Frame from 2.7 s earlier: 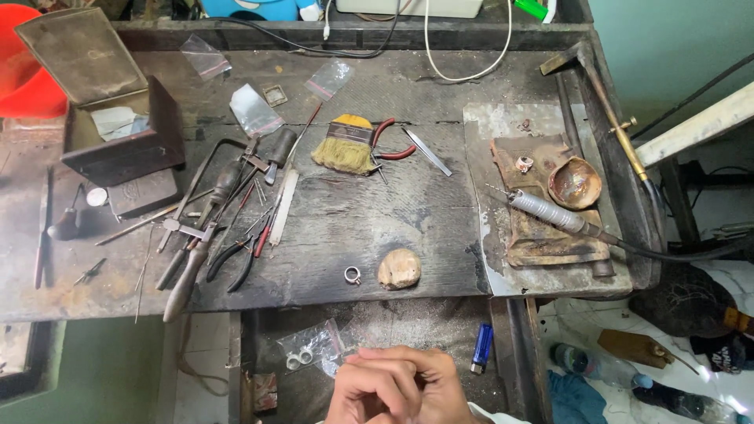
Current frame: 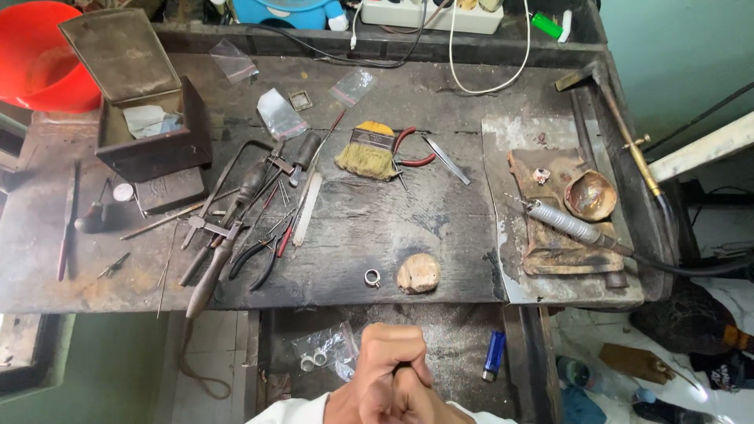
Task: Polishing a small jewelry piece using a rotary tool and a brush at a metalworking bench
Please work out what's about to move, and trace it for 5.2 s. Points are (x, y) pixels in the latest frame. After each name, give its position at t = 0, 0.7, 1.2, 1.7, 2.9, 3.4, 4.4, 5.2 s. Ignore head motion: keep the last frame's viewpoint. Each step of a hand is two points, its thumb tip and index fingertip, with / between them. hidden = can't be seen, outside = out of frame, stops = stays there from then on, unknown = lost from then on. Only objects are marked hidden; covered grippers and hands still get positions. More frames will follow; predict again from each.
small silver ring: (372, 278) (372, 278) (372, 278) (372, 278) hidden (396, 267) (383, 263) (383, 263)
silver rotary tool handpiece: (565, 223) (565, 223) (565, 223) (565, 223) (565, 223) (555, 222) (528, 293) (514, 267)
white wax candle stick: (306, 210) (306, 210) (306, 210) (306, 210) (306, 210) (306, 210) (396, 260) (363, 238)
left hand: (364, 395)/(417, 390) (388, 373)/(399, 353) (412, 401)/(456, 358) (469, 402)/(471, 376) (381, 280)/(388, 269) (400, 274)/(400, 261) (386, 288)/(394, 273) (361, 269)/(360, 248)

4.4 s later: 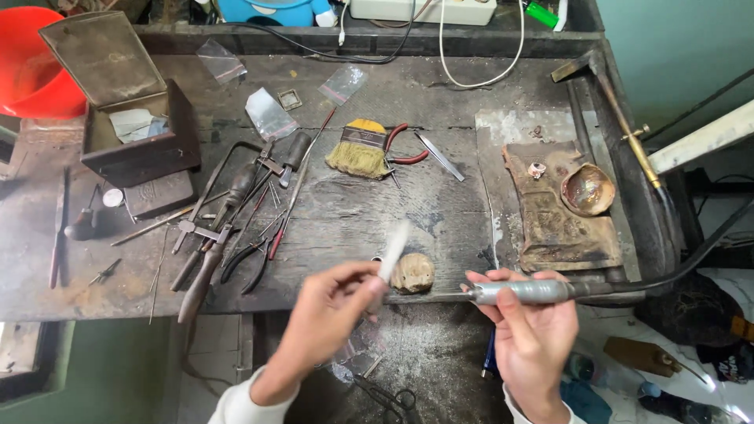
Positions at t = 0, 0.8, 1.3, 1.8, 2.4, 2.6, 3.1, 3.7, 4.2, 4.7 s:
small silver ring: (377, 261) (377, 261) (412, 246) (423, 248) stops
silver rotary tool handpiece: (524, 292) (502, 262) (505, 250) (522, 246) (513, 246) (511, 242) (508, 237) (492, 240) stops
white wax candle stick: (390, 259) (358, 236) (299, 202) stops
left hand: (380, 288)/(389, 273) (355, 269)/(353, 248) (411, 254)/(417, 236) (415, 250)/(425, 246) (414, 254)/(422, 247) (415, 253)/(420, 249) (417, 252)/(406, 254) stops
right hand: (502, 295)/(533, 279) (493, 266)/(525, 253) (502, 263)/(531, 254) (509, 268)/(535, 260) (504, 269)/(533, 263) (501, 267)/(531, 260) (497, 270)/(530, 266) (482, 274)/(518, 268) (476, 272)/(515, 269) (474, 273)/(514, 271)

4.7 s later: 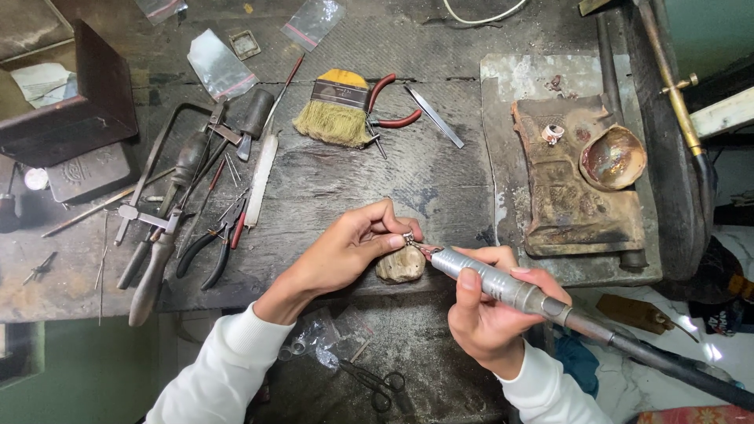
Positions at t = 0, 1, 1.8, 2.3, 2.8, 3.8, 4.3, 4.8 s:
right hand: (470, 274)/(518, 273) (473, 273)/(520, 273) (453, 273)/(503, 274) (446, 269)/(467, 253) (458, 270)/(479, 260) (455, 268)/(478, 257) (450, 269)/(475, 255) (448, 263)/(471, 248)

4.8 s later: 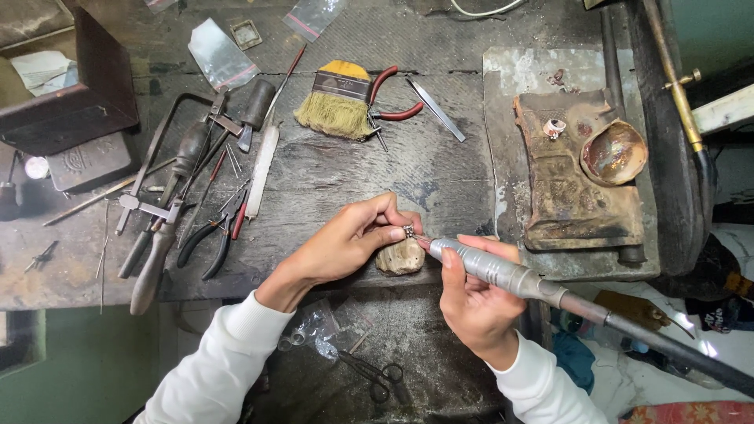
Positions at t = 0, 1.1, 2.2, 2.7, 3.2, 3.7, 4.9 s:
silver rotary tool handpiece: (485, 266) (486, 265) (483, 267) (535, 282) (540, 260) (498, 275) (476, 275)
left hand: (405, 228)/(396, 235) (409, 234)/(404, 234) (409, 234)/(405, 233) (404, 228)/(402, 227) (404, 227)/(410, 217) (406, 231)/(390, 235) (406, 232)/(388, 236)
right hand: (448, 254)/(472, 240) (439, 252)/(457, 240) (432, 250)/(448, 237) (490, 263)/(529, 245) (532, 263)/(563, 253) (477, 271)/(514, 266) (440, 261)/(467, 256)

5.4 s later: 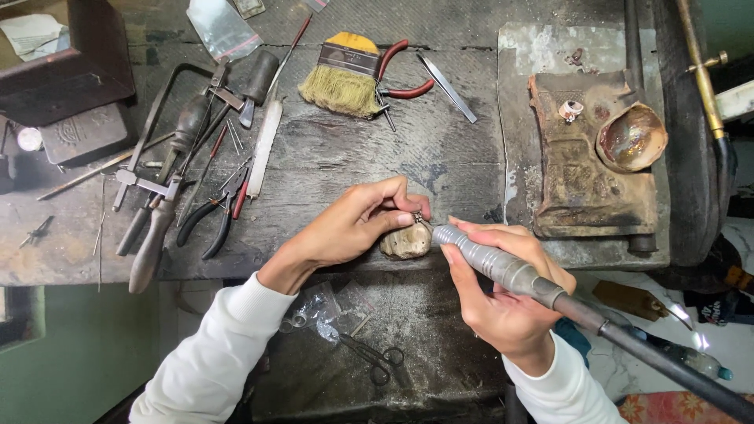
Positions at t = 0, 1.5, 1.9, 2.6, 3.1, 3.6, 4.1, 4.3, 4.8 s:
silver rotary tool handpiece: (485, 259) (508, 272) (504, 262) (499, 262) (490, 260) (494, 260) (510, 265) (502, 262) (487, 257)
right hand: (448, 242)/(473, 239) (476, 256)/(509, 255) (473, 250)/(514, 249) (469, 251)/(508, 250) (449, 244)/(489, 245) (459, 248)/(501, 247) (480, 260)/(523, 256) (472, 256)/(513, 253) (449, 247)/(477, 234)

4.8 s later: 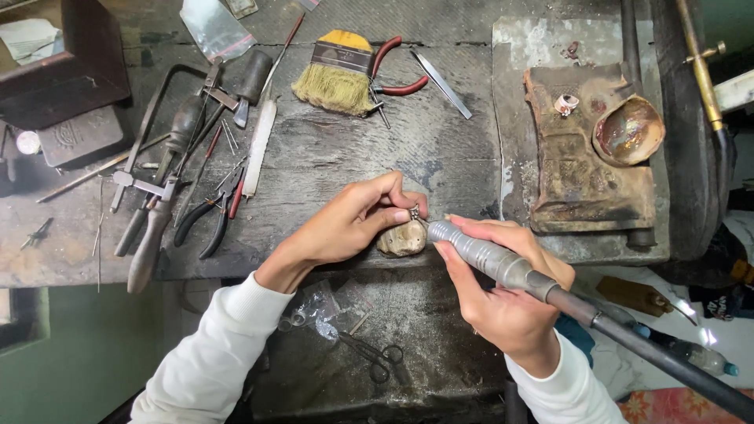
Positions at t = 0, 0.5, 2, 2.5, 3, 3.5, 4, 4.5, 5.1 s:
small silver ring: (413, 213) (413, 214) (409, 207) (389, 221) (352, 263) (334, 280) (349, 314) (355, 323) (348, 305)
silver rotary tool handpiece: (481, 253) (482, 254) (560, 196) (566, 153) (553, 143) stops
yellow-handled paintbrush: (338, 72) (338, 72) (338, 72) (338, 72) (338, 72) (313, 66) (383, 308) (410, 172) (462, 257)
left hand: (409, 211)/(392, 215) (410, 212)/(393, 216) (402, 208)/(401, 203) (381, 229)/(382, 210) (340, 259)/(350, 254) (320, 274)/(332, 272) (361, 329)/(349, 308) (367, 336)/(358, 320) (355, 320)/(350, 296)
right hand: (442, 243)/(469, 230) (443, 241)/(463, 226) (555, 197)/(549, 183) (628, 183)/(595, 167) (362, 88)/(377, 43) (317, 101)/(315, 20) (389, 331)/(401, 307) (438, 200)/(406, 199) (492, 283)/(450, 273)

